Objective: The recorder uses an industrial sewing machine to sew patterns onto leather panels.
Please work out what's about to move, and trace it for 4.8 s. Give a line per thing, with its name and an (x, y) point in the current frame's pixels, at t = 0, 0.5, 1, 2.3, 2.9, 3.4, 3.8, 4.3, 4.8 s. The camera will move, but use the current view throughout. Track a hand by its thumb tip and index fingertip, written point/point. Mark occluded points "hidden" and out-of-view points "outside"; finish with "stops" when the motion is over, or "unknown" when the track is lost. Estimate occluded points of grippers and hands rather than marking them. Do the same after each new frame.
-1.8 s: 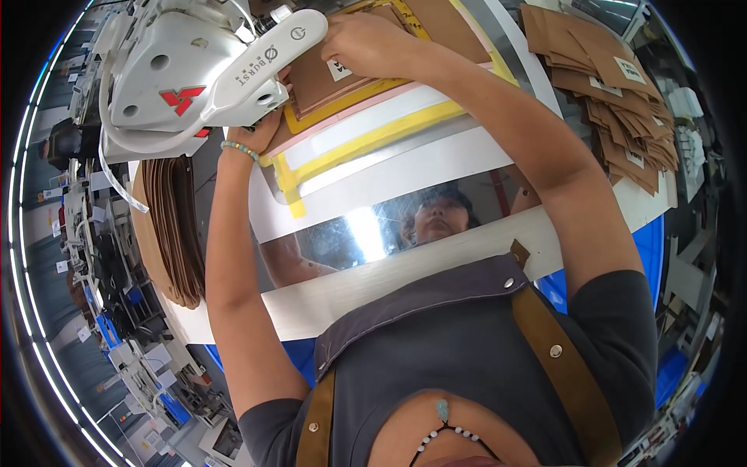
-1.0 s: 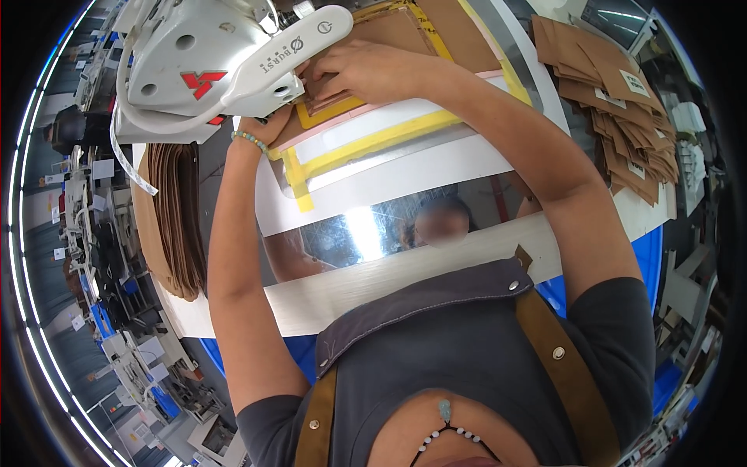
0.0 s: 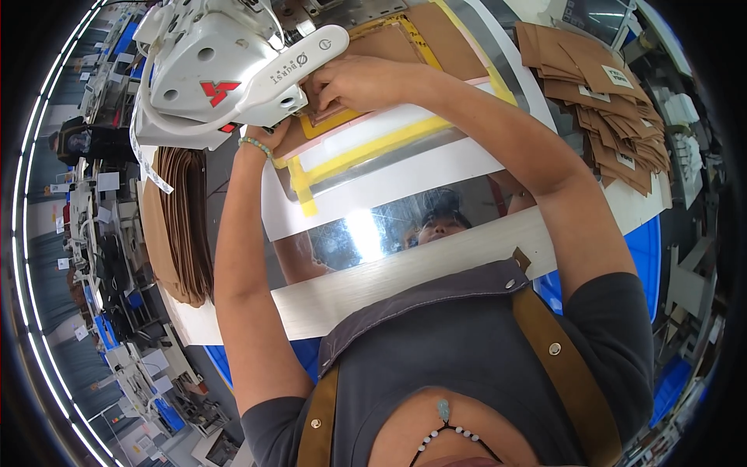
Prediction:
brown leather panel with labelled pocket: (368, 70) (375, 97) (385, 120) (386, 117) (378, 121) (351, 130) (329, 143) (306, 152) (294, 159)
left hand: (289, 115)/(290, 93) (290, 115)/(288, 103) (277, 154)/(283, 140) (352, 148)/(356, 118) (354, 147)/(353, 117) (361, 147)/(356, 122) (359, 144)/(356, 120) (345, 144)/(344, 120) (303, 165)/(304, 140)
right hand: (335, 99)/(321, 108) (348, 94)/(330, 100) (354, 115)/(338, 122) (454, 95)/(418, 81) (447, 98)/(413, 86) (420, 105)/(390, 94) (395, 113)/(371, 101) (379, 119)/(354, 111) (412, 121)/(384, 114)

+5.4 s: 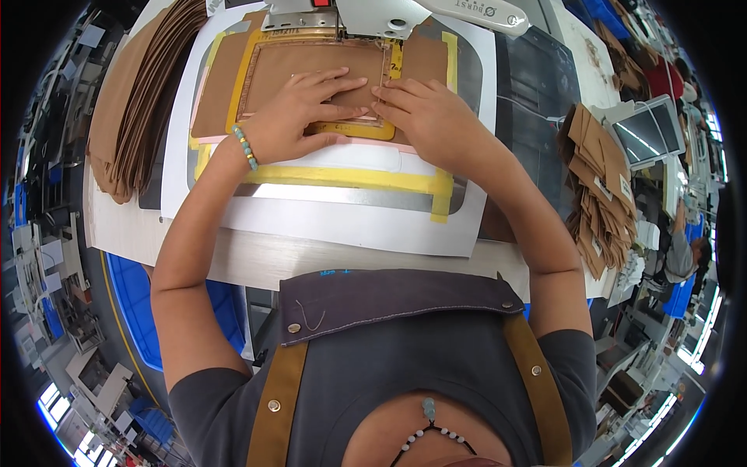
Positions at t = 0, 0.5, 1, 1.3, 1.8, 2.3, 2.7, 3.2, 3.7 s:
brown leather panel with labelled pocket: (315, 82) (318, 70) (321, 57) (321, 46) (326, 41) (322, 46) (348, 39) (326, 34) (333, 36)
left hand: (339, 138)/(363, 111) (340, 122)/(363, 104) (349, 98)/(368, 79) (352, 80)/(371, 62) (322, 61)/(332, 52) (230, 52)/(228, 35) (245, 46)/(250, 25) (312, 17)/(310, 3) (257, 39)/(262, 29)
right hand: (397, 130)/(378, 105) (442, 106)/(422, 91) (453, 93)/(440, 79) (454, 93)/(440, 81) (454, 96)/(438, 81) (478, 130)/(463, 113) (467, 321)/(456, 311) (453, 314)/(448, 292) (432, 291)/(437, 276)

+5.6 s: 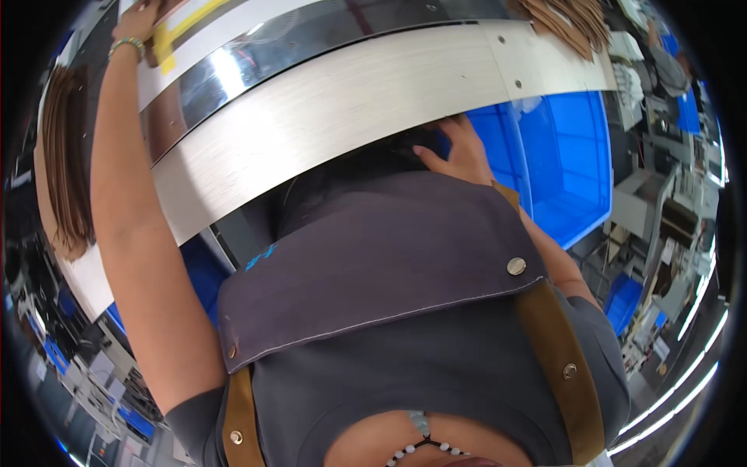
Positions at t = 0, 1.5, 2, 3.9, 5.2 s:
brown leather panel with labelled pocket: (163, 7) (163, 7) (154, 17) (148, 32) (144, 27)
left hand: outside/(148, 3) (135, 30)/(129, 38) (128, 44)/(124, 42) (114, 53)/(117, 48) (114, 54)/(115, 50)
right hand: (417, 155)/(416, 125) (391, 119)/(395, 101) (402, 153)/(394, 135) (408, 145)/(407, 136) (390, 140)/(386, 122)

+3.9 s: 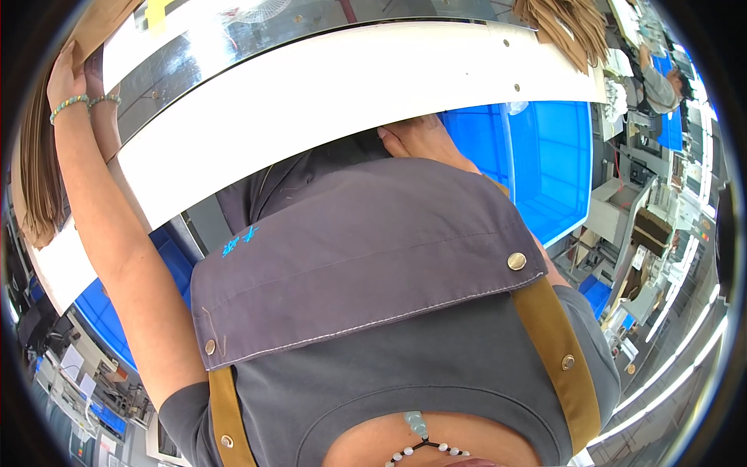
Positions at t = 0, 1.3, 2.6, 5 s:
brown leather panel with labelled pocket: (105, 20) (102, 15) (132, 0) hidden
right hand: (383, 133)/(381, 123) (364, 127)/(358, 107) (392, 143)/(376, 125) outside

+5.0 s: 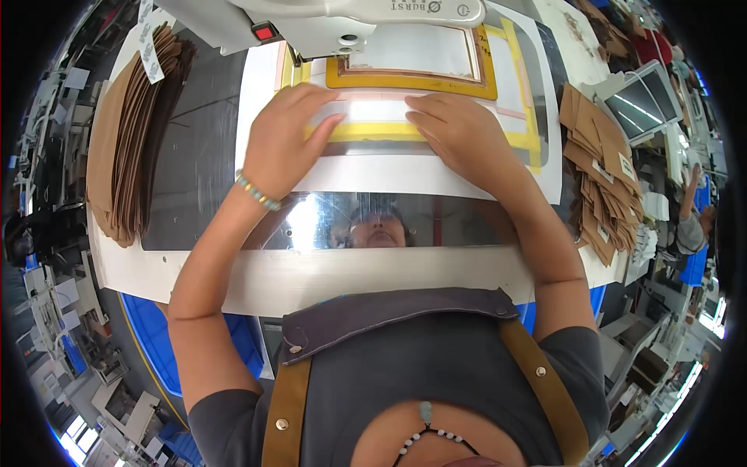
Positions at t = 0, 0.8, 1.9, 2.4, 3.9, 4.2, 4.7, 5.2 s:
left hand: (330, 123)/(327, 101) (354, 112)/(351, 107) (352, 128)/(331, 83) (347, 125)/(331, 83) (353, 122)/(339, 81) (348, 122)/(332, 82) (170, 74)/(166, 68) (116, 102)/(118, 100)
right hand: (425, 130)/(415, 117) (425, 117)/(418, 101) (379, 63)/(379, 60) (448, 49)/(447, 45) (417, 69)/(379, 71) (409, 62)/(375, 60) (456, 73)/(432, 63) (454, 72)/(432, 63)

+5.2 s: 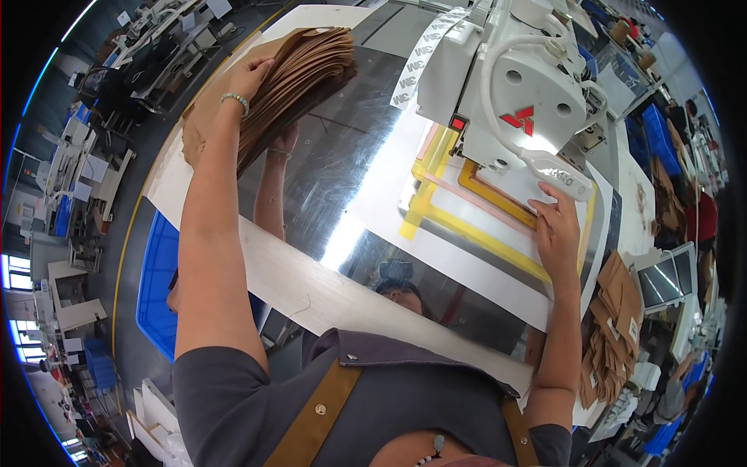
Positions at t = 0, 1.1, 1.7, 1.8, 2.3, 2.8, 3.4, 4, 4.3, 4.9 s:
plain brown leather panel: (231, 93) (378, 148) (526, 189) (527, 190) (530, 194) (521, 193) stops
small brown leather piece with white label: (627, 306) (627, 306) (627, 306) (627, 306) (627, 306) (627, 306) (627, 306) (627, 306) (625, 314) (633, 284)
left hand: (277, 61)/(278, 60) (276, 183)/(284, 175) (423, 177)/(446, 174) (423, 178)/(445, 174) (421, 194)/(440, 172) (425, 193)/(441, 165) (424, 191)/(435, 168) (415, 183)/(431, 163) stops
right hand: (543, 216)/(533, 202) (451, 212)/(450, 208) (571, 271)/(572, 262) (571, 272)/(573, 262) (555, 277)/(571, 260) (562, 280)/(570, 261) (564, 280)/(570, 260) (623, 290)/(629, 280) (634, 327)/(636, 321) (640, 295)/(640, 295)

